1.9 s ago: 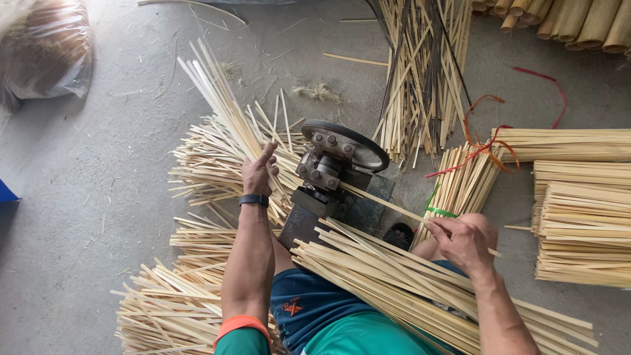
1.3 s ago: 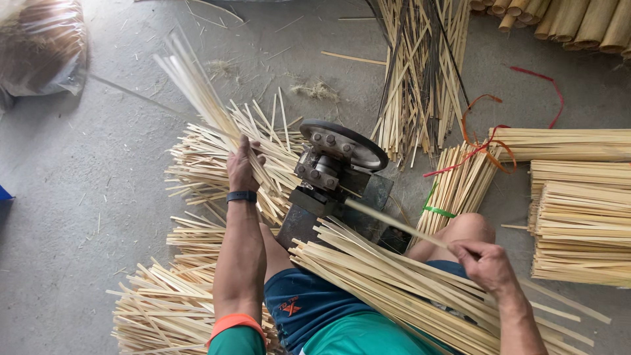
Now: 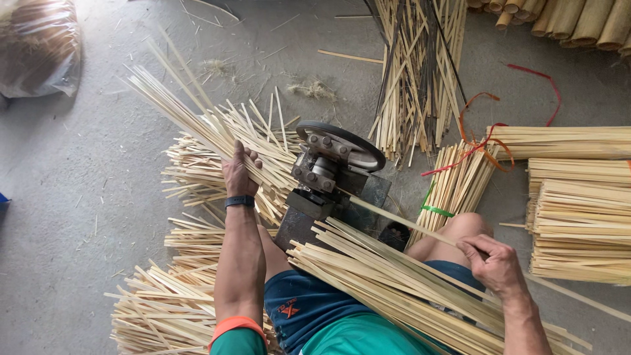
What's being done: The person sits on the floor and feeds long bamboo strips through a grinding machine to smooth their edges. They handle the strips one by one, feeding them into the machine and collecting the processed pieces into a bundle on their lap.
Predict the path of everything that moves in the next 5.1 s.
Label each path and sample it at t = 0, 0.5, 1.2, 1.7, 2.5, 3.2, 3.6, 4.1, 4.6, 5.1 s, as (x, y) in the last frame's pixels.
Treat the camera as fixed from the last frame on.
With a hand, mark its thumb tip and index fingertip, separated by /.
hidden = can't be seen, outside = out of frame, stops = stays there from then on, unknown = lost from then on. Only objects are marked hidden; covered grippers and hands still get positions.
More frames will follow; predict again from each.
bunch of smoothed bamboo strips: (205, 130) (227, 114) (210, 121) (227, 118) (210, 125) (228, 113) (229, 111) (214, 117) (207, 122) (222, 111)
bamboo strip: (483, 256) (370, 198) (219, 134) hidden hidden hidden hidden hidden hidden hidden
bamboo strip: hidden hidden (473, 262) (382, 203) (216, 137) hidden hidden hidden hidden hidden
bamboo strip: hidden hidden hidden hidden (449, 274) (463, 248) (465, 249) (286, 166) hidden hidden
bamboo strip: hidden hidden hidden hidden hidden hidden hidden hidden (466, 258) (468, 243)
left hand: (235, 142)/(238, 145) (269, 149)/(260, 145) (239, 140)/(242, 144) (266, 149)/(256, 144) (239, 143)/(244, 147) (266, 145)/(258, 141) (268, 142)/(259, 139) (257, 144)/(254, 143) (240, 140)/(247, 146) (265, 144)/(257, 142)
right hand: (460, 249)/(459, 244) (416, 225)/(420, 216) (441, 255)/(438, 251) (418, 226)/(420, 214) (421, 264)/(417, 258) (423, 231)/(424, 227) (420, 230)/(419, 227) (426, 258)/(418, 250) (446, 258)/(444, 256) (434, 237)/(431, 228)

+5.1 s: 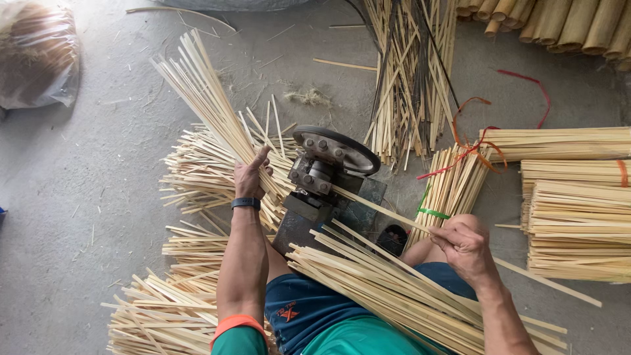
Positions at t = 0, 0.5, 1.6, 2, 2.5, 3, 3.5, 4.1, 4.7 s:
bunch of smoothed bamboo strips: (223, 116) (226, 114) (227, 118) (226, 120) (211, 132) (225, 118) (207, 137) (223, 133) (201, 133)
bamboo strip: (463, 245) (343, 193) hidden hidden hidden hidden hidden hidden hidden
bamboo strip: hidden hidden (341, 192) (217, 140) hidden hidden hidden hidden hidden
bamboo strip: hidden hidden hidden (442, 280) (459, 246) (259, 154) hidden hidden hidden
bamboo strip: hidden hidden hidden hidden hidden (444, 281) (472, 251) (273, 166) hidden
left hand: (265, 149)/(257, 147) (265, 150)/(262, 149) (268, 152)/(259, 149) (258, 150)/(257, 149) (247, 153)/(246, 155) (262, 152)/(259, 150) (240, 154)/(245, 159) (262, 157)/(267, 158) (233, 150)/(237, 154)
right hand: (431, 238)/(428, 230) (433, 240)/(436, 221) (418, 228)/(420, 221) (405, 274)/(405, 269) (411, 231)/(411, 222) (412, 273)/(414, 266) (459, 249)/(458, 243) (409, 279)/(408, 274) (437, 261)/(436, 256)

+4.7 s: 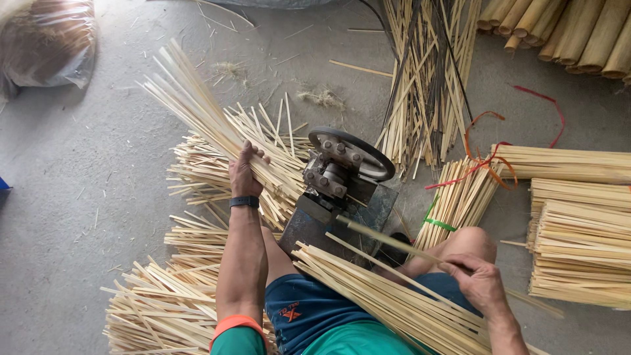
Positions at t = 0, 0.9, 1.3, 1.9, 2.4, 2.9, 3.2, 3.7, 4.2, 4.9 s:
bunch of smoothed bamboo strips: (215, 123) (242, 112) (240, 113) (228, 128) (233, 119) (224, 126) (230, 127) (211, 131) (238, 122) (224, 130)
bamboo strip: (449, 266) (381, 209) (241, 139) hidden hidden hidden hidden hidden hidden hidden
bamboo strip: hidden (465, 283) (468, 285) (394, 215) (232, 132) hidden hidden hidden hidden hidden
bamboo strip: hidden hidden hidden hidden (440, 288) (427, 234) (300, 172) (230, 143) hidden hidden
bamboo strip: hidden hidden hidden hidden hidden hidden hidden (468, 271) (350, 196) hidden
left hand: (246, 143)/(249, 147) (282, 155)/(274, 151) (274, 150)/(269, 147) (266, 152)/(258, 150) (272, 151)/(272, 148) (262, 150)/(258, 150) (272, 152)/(263, 149) (248, 149)/(253, 152) (275, 155)/(270, 150) (251, 148)/(255, 147)
right hand: (442, 269)/(440, 263) (425, 235)/(425, 229) (431, 276)/(431, 273) (417, 231)/(416, 221) (423, 284)/(420, 280) (412, 232)/(412, 223) (427, 256)/(430, 248) (458, 265)/(455, 263) (421, 238)/(425, 228) (463, 268)/(460, 265)

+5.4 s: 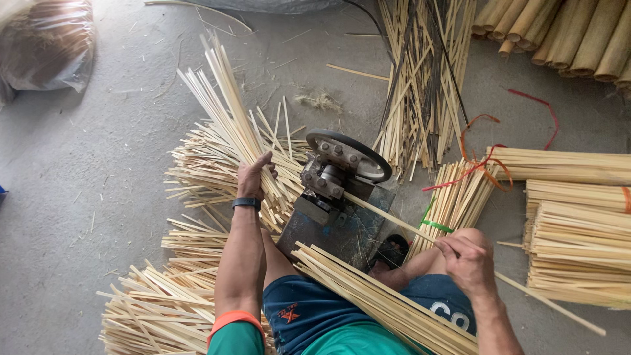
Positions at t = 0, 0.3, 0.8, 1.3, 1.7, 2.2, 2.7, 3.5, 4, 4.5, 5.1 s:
bunch of smoothed bamboo strips: (235, 123) (241, 117) (225, 119) (202, 145) (136, 258) (168, 309) stops
bundle of raw bamboo strips: (392, 302) (392, 302) (392, 302) (374, 305) (350, 307) (347, 303) (356, 302) stops
small bunch of smoothed bamboo strips: hidden hidden hidden hidden hidden hidden hidden hidden hidden (245, 127) (237, 142)
bamboo strip: (471, 260) (468, 261) (310, 175) (206, 146) hidden hidden hidden hidden hidden hidden hidden
bamboo strip: hidden hidden hidden hidden hidden hidden (452, 268) (373, 202) (248, 145) hidden hidden
bamboo strip: hidden hidden hidden hidden hidden hidden hidden hidden (416, 272) (454, 257) (330, 183)
left hand: (268, 154)/(266, 152) (278, 154)/(271, 147) (264, 147)/(270, 146) (237, 158)/(241, 159) (196, 258)/(190, 261) (232, 280)/(196, 310) (234, 246)/(215, 252) (287, 155)/(292, 151) (274, 152)/(279, 148) (269, 157)/(273, 158) (267, 147)/(273, 149)
right hand: (437, 243)/(437, 240) (432, 242)/(432, 238) (432, 254)/(437, 245) (379, 295)/(381, 286) (380, 294)/(384, 286) (405, 294)/(406, 290) (463, 273)/(462, 269) (434, 240)/(440, 233) (414, 277)/(415, 277) (446, 257)/(447, 247) (387, 277)/(388, 269)

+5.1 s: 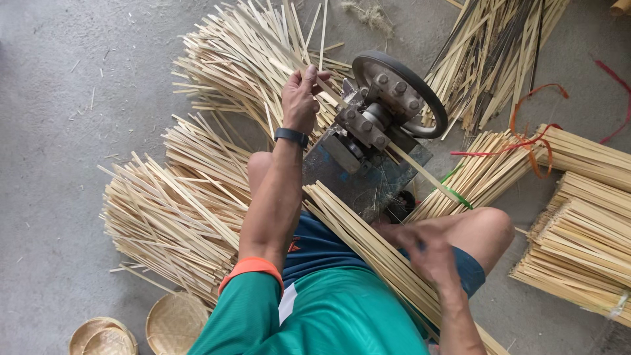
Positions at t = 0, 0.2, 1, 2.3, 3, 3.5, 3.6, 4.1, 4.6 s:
small bunch of smoothed bamboo strips: (276, 49) (277, 42) (277, 43) (275, 31) (294, 13) (293, 18) (300, 9) (298, 1) (243, 29)
bamboo strip: (370, 128) (316, 76) hidden hidden hidden hidden hidden hidden hidden
bamboo strip: hidden (422, 261) (374, 135) hidden hidden hidden hidden hidden hidden
bamboo strip: hidden hidden hidden hidden (473, 270) (461, 219) (434, 191) (270, 42) hidden
bamboo strip: hidden hidden hidden hidden hidden hidden hidden (458, 274) (450, 262)
left hand: (310, 66)/(315, 70) (307, 59)/(313, 65) (310, 65)/(313, 72) (291, 61)/(300, 59) (298, 80)/(308, 82) (320, 91)/(319, 94) (322, 90)/(321, 93) (313, 74)/(319, 81) (277, 75)/(286, 76)
right hand: (402, 239)/(403, 232) (408, 252)/(408, 246) (388, 257)/(395, 228) (430, 250)/(430, 245) (446, 255)/(446, 249) (450, 217)/(452, 210) (450, 212)/(452, 205) (431, 250)/(429, 244) (439, 254)/(436, 250)

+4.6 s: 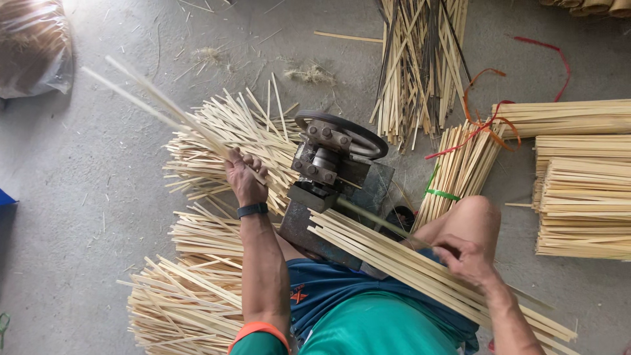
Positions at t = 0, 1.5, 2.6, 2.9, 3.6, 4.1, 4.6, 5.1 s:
small bunch of smoothed bamboo strips: (192, 128) (204, 104) (202, 104) (229, 104) (201, 111) (222, 99) (186, 115) (222, 98)
bamboo strip: (449, 256) (469, 238) (440, 220) (337, 175) hidden hidden hidden hidden
bamboo strip: hidden hidden hidden hidden (475, 234) (289, 154) hidden hidden
bamboo strip: hidden hidden hidden hidden hidden hidden (480, 238) (341, 176)
left hand: (231, 151)/(240, 149) (236, 137)/(246, 142) (233, 133)/(242, 138) (264, 138)/(267, 144) (232, 135)/(239, 141) (263, 135)/(266, 139) (226, 132)/(233, 138) (261, 136)/(263, 139)
right hand: (435, 252)/(431, 249) (434, 217)/(434, 216) (418, 213)/(417, 205) (427, 222)/(432, 213) (458, 226)/(457, 223) (422, 236)/(425, 222) (460, 235)/(461, 228) (430, 223)/(440, 206)

